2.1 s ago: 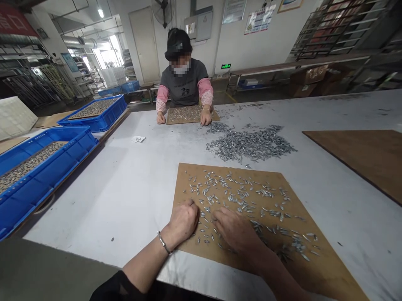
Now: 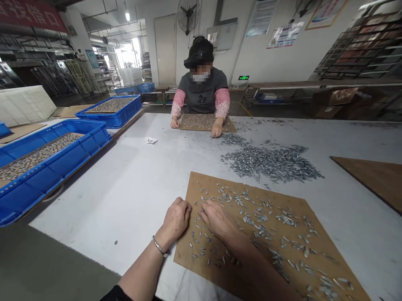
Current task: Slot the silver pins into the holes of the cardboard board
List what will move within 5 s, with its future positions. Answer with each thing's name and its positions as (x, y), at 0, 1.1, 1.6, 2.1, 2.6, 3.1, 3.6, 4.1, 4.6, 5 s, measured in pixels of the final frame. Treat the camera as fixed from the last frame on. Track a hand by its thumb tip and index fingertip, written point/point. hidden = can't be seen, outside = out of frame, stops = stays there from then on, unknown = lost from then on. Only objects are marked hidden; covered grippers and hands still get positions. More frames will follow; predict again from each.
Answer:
left hand: (189, 207)/(192, 214) (188, 208)/(192, 213) (189, 207)/(193, 213) (189, 207)/(192, 214) (189, 208)/(192, 214) (193, 200)/(194, 204) stops
right hand: (204, 210)/(205, 216) (204, 217)/(204, 224) (224, 222)/(225, 230) (217, 222)/(216, 228) (211, 212)/(207, 217) (231, 221)/(231, 229) (218, 215)/(217, 222) (219, 220)/(215, 223) (219, 222)/(219, 231) (218, 220)/(219, 227)

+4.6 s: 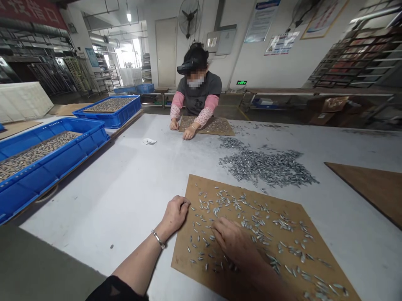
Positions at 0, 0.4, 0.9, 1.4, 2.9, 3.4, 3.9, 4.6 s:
small silver pins: (234, 219) (234, 217) (233, 215) (232, 215) (236, 225) (236, 227) (237, 228) (245, 231)
left hand: (186, 203)/(190, 207) (186, 203)/(191, 206) (186, 203)/(190, 206) (190, 209)/(192, 212) (191, 205)/(192, 210) (191, 205)/(192, 210) (191, 206)/(193, 210) (204, 235)/(206, 242)
right hand: (216, 226)/(217, 235) (216, 223)/(216, 231) (213, 215)/(213, 221) (205, 213)/(205, 220) (215, 230)/(210, 237) (216, 236)/(215, 246) (221, 240)/(219, 249) (264, 280)/(260, 282)

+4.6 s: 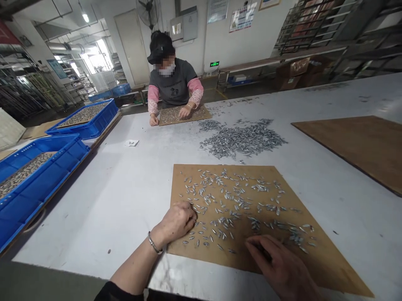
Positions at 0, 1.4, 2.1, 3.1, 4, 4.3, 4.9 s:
small silver pins: (227, 206) (223, 203) (223, 201) (223, 202) (222, 200) stops
left hand: (193, 219)/(195, 225) (178, 198)/(181, 203) stops
right hand: (247, 242)/(247, 246) (219, 213)/(222, 223) (207, 210)/(208, 218) (215, 214)/(218, 223) (209, 208)/(210, 215) (211, 211)/(210, 216) (209, 204)/(210, 212)

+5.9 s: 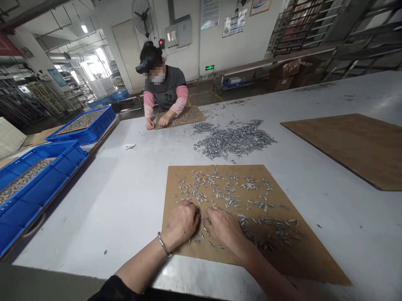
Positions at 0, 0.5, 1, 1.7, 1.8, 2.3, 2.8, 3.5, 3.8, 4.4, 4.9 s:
small silver pins: (217, 205) (219, 206) (218, 209) (218, 211) stops
left hand: (195, 214)/(197, 218) (196, 216)/(198, 219) (169, 217)/(172, 223) (183, 233)/(186, 239) (183, 233)/(185, 240) (184, 237)/(186, 243) (187, 235)/(190, 241) (212, 232)/(212, 241) (208, 233)/(210, 239) (186, 222)/(190, 227) (184, 221)/(188, 225)
right hand: (210, 217)/(208, 221) (211, 214)/(210, 221) (215, 223)/(216, 232) (212, 245)/(212, 257) (207, 244)/(207, 256) (230, 239)/(232, 247) (225, 245)/(223, 254) (229, 232)/(227, 242) (224, 232)/(224, 242) (222, 232)/(221, 242) (221, 233)/(220, 240)

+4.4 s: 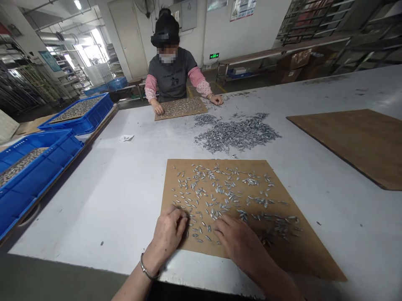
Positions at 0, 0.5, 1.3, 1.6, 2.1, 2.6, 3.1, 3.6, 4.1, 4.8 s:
left hand: (183, 215)/(187, 220) (181, 215)/(185, 218) (184, 220)/(187, 223) (199, 238)/(203, 242) (200, 236)/(203, 240) (169, 201)/(172, 205) stops
right hand: (218, 226)/(218, 235) (218, 226)/(216, 233) (230, 226)/(230, 234) (224, 241)/(219, 246) (221, 222)/(219, 229) (214, 217)/(213, 225) (220, 212)/(212, 212) (218, 210)/(218, 219) (218, 221)/(218, 230) (224, 216)/(223, 223)

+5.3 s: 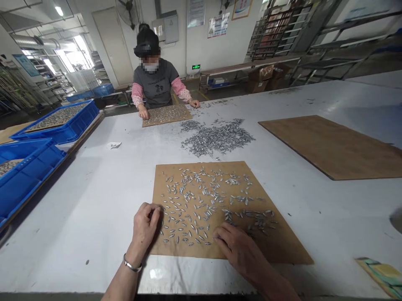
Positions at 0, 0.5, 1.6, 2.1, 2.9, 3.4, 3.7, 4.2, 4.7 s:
small silver pins: (205, 209) (205, 207) (205, 205) (206, 207) (207, 207) (206, 207) (204, 204) (201, 202) (197, 196)
right hand: (216, 234)/(217, 243) (215, 221)/(212, 230) (209, 215)/(211, 224) (214, 220)/(216, 228) (234, 212)/(222, 213) (241, 220)/(232, 222) (228, 198)/(219, 201) (191, 188)/(185, 190) (178, 176)/(172, 176)

